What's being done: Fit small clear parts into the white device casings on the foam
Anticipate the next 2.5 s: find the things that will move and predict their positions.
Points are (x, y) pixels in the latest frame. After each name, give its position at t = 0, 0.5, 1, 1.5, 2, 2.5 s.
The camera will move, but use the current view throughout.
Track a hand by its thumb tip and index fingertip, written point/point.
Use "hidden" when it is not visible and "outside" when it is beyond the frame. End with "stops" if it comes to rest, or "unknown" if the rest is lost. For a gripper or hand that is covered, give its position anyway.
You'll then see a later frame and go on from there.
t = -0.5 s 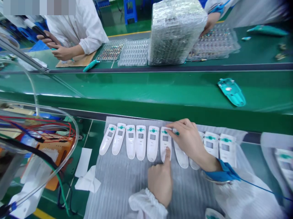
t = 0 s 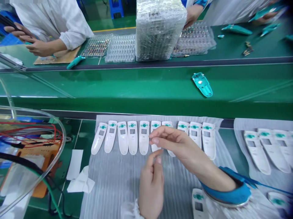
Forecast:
small clear plastic part: hidden hidden (141, 155) (143, 148) (145, 123) (144, 124)
right hand: (151, 140)/(150, 139) (144, 160)/(137, 156) (144, 154)/(141, 156) (147, 149)/(144, 149) (147, 121)/(147, 124) (146, 122)/(145, 125)

